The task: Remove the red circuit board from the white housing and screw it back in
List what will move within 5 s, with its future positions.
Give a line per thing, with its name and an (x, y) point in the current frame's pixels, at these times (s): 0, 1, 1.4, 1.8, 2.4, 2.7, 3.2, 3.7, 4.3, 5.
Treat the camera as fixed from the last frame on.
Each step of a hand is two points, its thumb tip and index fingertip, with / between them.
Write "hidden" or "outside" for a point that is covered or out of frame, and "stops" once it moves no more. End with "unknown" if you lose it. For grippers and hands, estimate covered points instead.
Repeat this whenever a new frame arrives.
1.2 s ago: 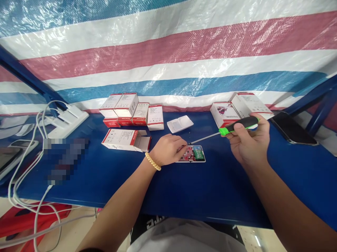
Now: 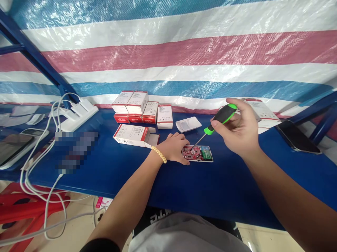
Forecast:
green and black screwdriver: (214, 126) (201, 129) (201, 130) (201, 131) (202, 130) (203, 131) (206, 132) (207, 134) (207, 134) (203, 133)
left hand: (190, 165)/(189, 146) (190, 165)/(188, 147) (190, 165)/(189, 147) (190, 164)/(190, 146) (189, 164)/(189, 146) (196, 162)/(194, 144) (193, 151)/(189, 152) (192, 152)/(187, 154) (191, 152)/(187, 154) (191, 162)/(193, 148)
right hand: (211, 124)/(225, 100) (198, 130)/(204, 109) (198, 133)/(197, 114) (198, 134)/(201, 112) (194, 130)/(199, 114) (198, 126)/(200, 118) (204, 113)/(222, 123) (199, 119)/(215, 119) (203, 118)/(220, 124) (206, 122)/(206, 119)

